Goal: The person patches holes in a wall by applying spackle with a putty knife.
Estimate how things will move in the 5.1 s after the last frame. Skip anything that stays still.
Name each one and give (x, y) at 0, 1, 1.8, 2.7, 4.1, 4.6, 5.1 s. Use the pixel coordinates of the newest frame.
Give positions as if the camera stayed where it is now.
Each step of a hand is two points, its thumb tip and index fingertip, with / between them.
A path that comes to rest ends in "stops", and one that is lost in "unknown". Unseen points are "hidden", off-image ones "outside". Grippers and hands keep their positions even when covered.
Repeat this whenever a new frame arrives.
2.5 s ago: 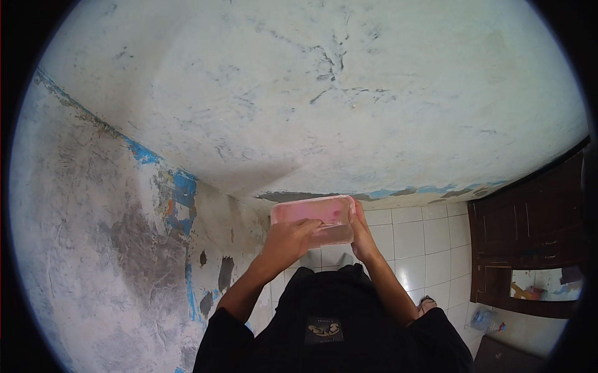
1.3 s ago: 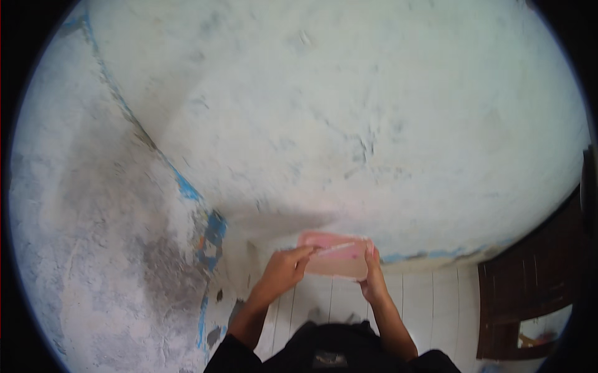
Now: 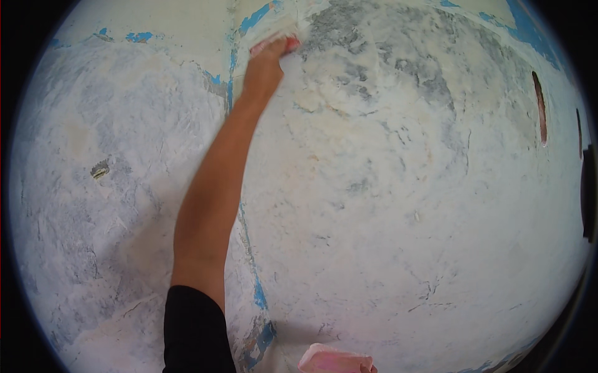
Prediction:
pink plastic spackle tub: (336, 361) (319, 368) (319, 368) hidden hidden (325, 372) outside
red putty knife: (278, 43) (328, 56) (282, 44) (293, 0) (318, 37) (294, 27) (324, 169)
left hand: (273, 55)/(287, 40) (309, 68)/(330, 49) (270, 61)/(283, 39) (305, 22)/(310, 8) (327, 53)/(335, 39) (290, 45)/(297, 24) (302, 190)/(320, 171)
right hand: (363, 363)/(366, 363) outside outside/(353, 372) outside outside outside outside

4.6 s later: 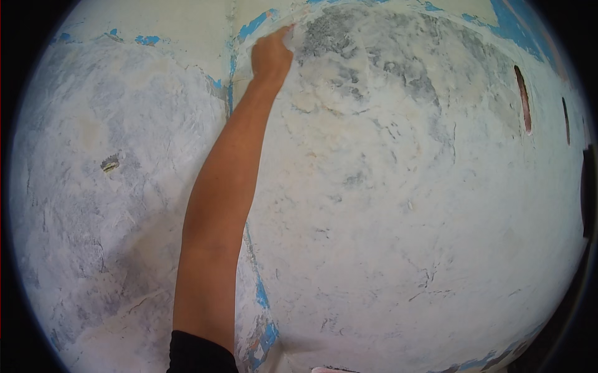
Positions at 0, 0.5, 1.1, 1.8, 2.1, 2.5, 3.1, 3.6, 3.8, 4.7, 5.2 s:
pink plastic spackle tub: (329, 370) outside outside (342, 372) (343, 372) (347, 368) (359, 365) (352, 356) (350, 360) (362, 358) (356, 360)
red putty knife: (288, 34) (319, 165) (346, 365) (354, 370) outside (345, 364) (337, 345) (331, 297) (305, 146) (373, 36) (302, 6)
left hand: (283, 51)/(290, 31) (299, 185)/(316, 166) (328, 369)/(343, 364) outside/(355, 370) outside (332, 366)/(343, 363) (328, 346)/(332, 341) (312, 296)/(317, 285) (296, 148)/(299, 139) (361, 52)/(367, 36) (289, 13)/(303, 1)
right hand: outside outside/(373, 369) (380, 369)/(375, 364) (377, 367)/(371, 362) (377, 368)/(370, 364) (379, 363)/(374, 359) (389, 358)/(382, 356) (386, 355)/(381, 352) (382, 358)/(380, 357) (398, 360)/(393, 363) (397, 364)/(384, 366)

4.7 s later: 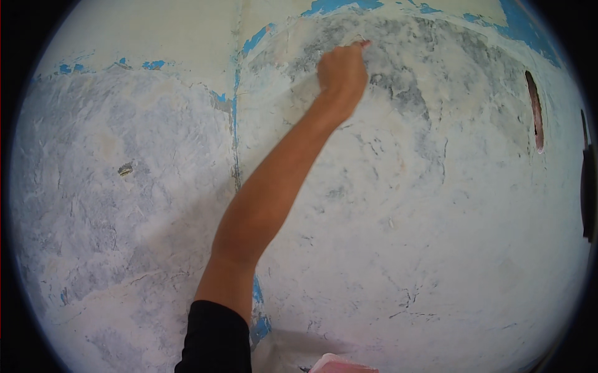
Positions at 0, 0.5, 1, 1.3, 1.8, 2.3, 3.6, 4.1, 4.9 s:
pink plastic spackle tub: (340, 366) (332, 367) (332, 367) (330, 370) (327, 371) (326, 371) outside outside outside
red putty knife: (360, 44) (291, 17) (290, 79) (265, 31) (265, 49) (299, 60) (331, 49) (261, 62) (256, 58)
left hand: (346, 62)/(354, 44) (278, 25)/(291, 12) (268, 80)/(287, 68) (259, 47)/(270, 31) (259, 67)/(268, 47) (285, 78)/(298, 59) (320, 72)/(334, 51) (259, 86)/(273, 64) (258, 78)/(258, 61)

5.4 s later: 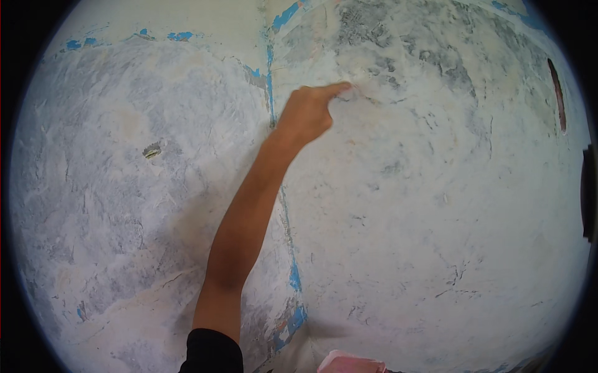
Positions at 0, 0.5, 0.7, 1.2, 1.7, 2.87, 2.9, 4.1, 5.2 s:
pink plastic spackle tub: (349, 364) (346, 363) (344, 363) (353, 362) (351, 366) (344, 367) (343, 367) (347, 372) (363, 362)
red putty knife: (344, 90) (338, 103) (291, 34) (320, 80) (310, 79) (302, 82) (305, 88) (337, 132) (349, 331)
left hand: (318, 95)/(341, 78) (312, 116)/(331, 94) (279, 52)/(296, 30) (300, 84)/(319, 69) (304, 94)/(319, 71) (296, 95)/(305, 72) (302, 103)/(311, 80) (325, 150)/(338, 125) (331, 345)/(347, 336)

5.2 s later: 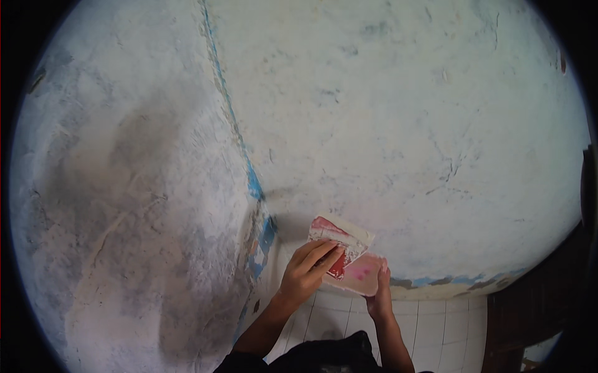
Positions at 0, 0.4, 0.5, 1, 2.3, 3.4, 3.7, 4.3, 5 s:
pink plastic spackle tub: (355, 274) (345, 269) (340, 272) (332, 276) (347, 270) (356, 262) (350, 248) (330, 236) (334, 242)
red putty knife: (339, 242) (341, 269) (342, 268) (347, 274) (353, 274) (348, 240) (331, 223) outside outside
left hand: (322, 263)/(340, 249) (321, 278)/(339, 266) (326, 276)/(343, 264) (334, 284)/(348, 275) (340, 283)/(351, 277) (339, 248)/(343, 240) (320, 233)/(323, 228) outside outside
right hand: (384, 268)/(379, 260) (376, 268)/(371, 259) (372, 270)/(367, 260) (367, 269)/(361, 260) (386, 263)/(376, 255) (392, 250)/(382, 244) (386, 242)/(379, 235) (370, 237)/(357, 228) (366, 237)/(349, 235)

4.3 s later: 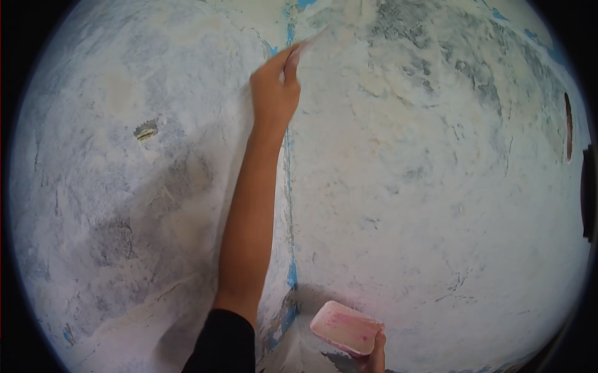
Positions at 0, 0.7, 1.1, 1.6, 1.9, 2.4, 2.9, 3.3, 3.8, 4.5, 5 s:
pink plastic spackle tub: (346, 328) (347, 334) (336, 339) (334, 344) (329, 346) (333, 347) (337, 348) (328, 348) (321, 353) stops
red putty knife: (302, 47) (326, 37) (303, 18) (303, 32) (324, 96) (308, 4) (315, 68) (322, 106) (302, 26) (315, 56) (340, 142)
left hand: (297, 58)/(301, 46) (304, 50)/(321, 33) (286, 25)/(299, 13) (291, 52)/(307, 33) (311, 110)/(327, 88) (295, 18)/(308, 3) (295, 76)/(317, 58) (310, 122)/(326, 98) (291, 40)/(306, 21) (295, 72)/(313, 52) (322, 156)/(341, 131)
right hand: (380, 333)/(370, 325) (376, 332)/(361, 330) (370, 341)/(355, 340) (367, 346)/(360, 343) (360, 347)/(356, 344) unknown

